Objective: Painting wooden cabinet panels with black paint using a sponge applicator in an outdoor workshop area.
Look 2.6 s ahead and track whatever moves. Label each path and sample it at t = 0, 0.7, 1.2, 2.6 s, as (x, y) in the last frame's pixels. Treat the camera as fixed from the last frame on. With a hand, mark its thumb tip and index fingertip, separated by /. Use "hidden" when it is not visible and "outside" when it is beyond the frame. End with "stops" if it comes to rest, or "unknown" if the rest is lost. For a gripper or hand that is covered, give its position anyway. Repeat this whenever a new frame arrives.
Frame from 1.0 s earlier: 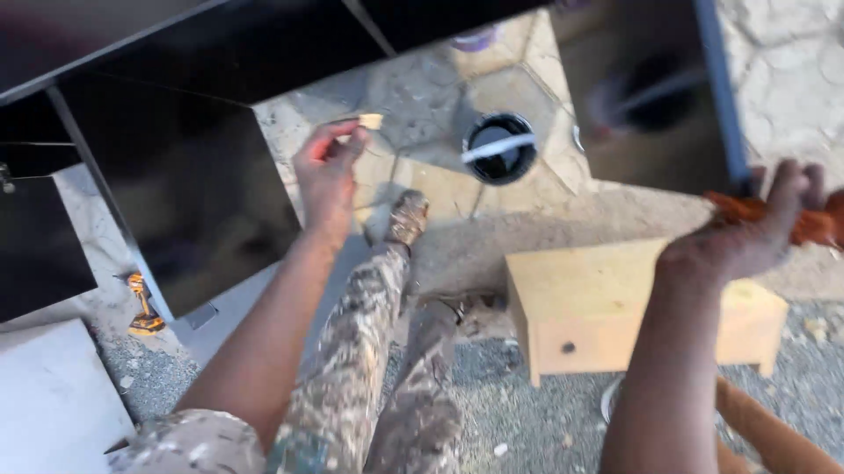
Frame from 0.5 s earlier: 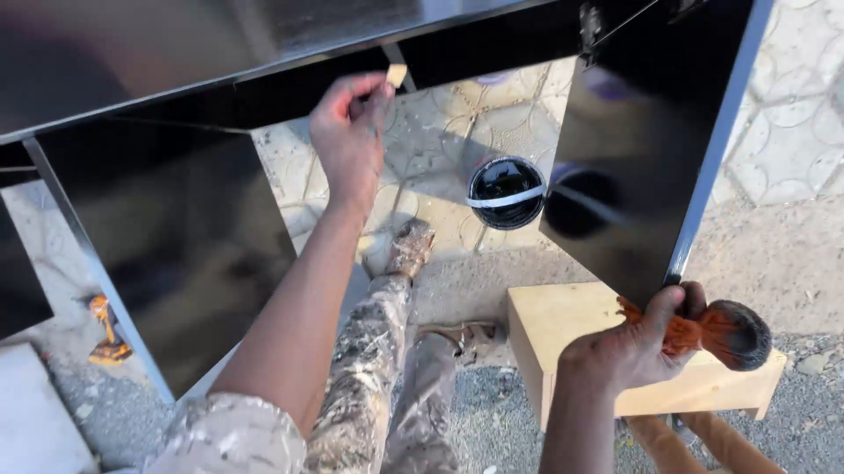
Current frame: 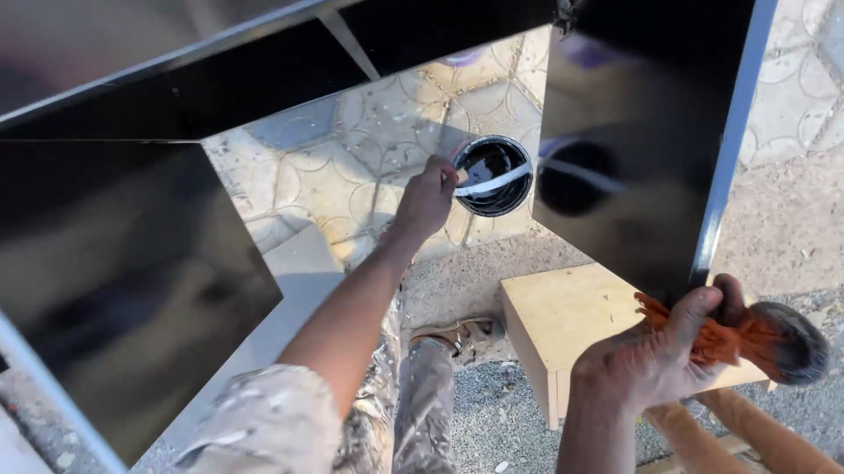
small yellow sponge piece: (462, 175) (401, 119) (324, 48) hidden
orange cloth applicator with black tip: (738, 341) (685, 330) (524, 247) (381, 100)
black paint bucket with white handle: (492, 175) (454, 218) (420, 228) (420, 228)
glossy black cabinet door: (644, 145) (604, 165) (509, 95) outside
left hand: (450, 177)/(452, 175) (458, 210)/(459, 212) (313, 59)/(313, 61) (289, 17)/(293, 22)
right hand: (707, 291)/(727, 288) (644, 291)/(662, 282) (473, 207)/(508, 191) (319, 93)/(328, 57)

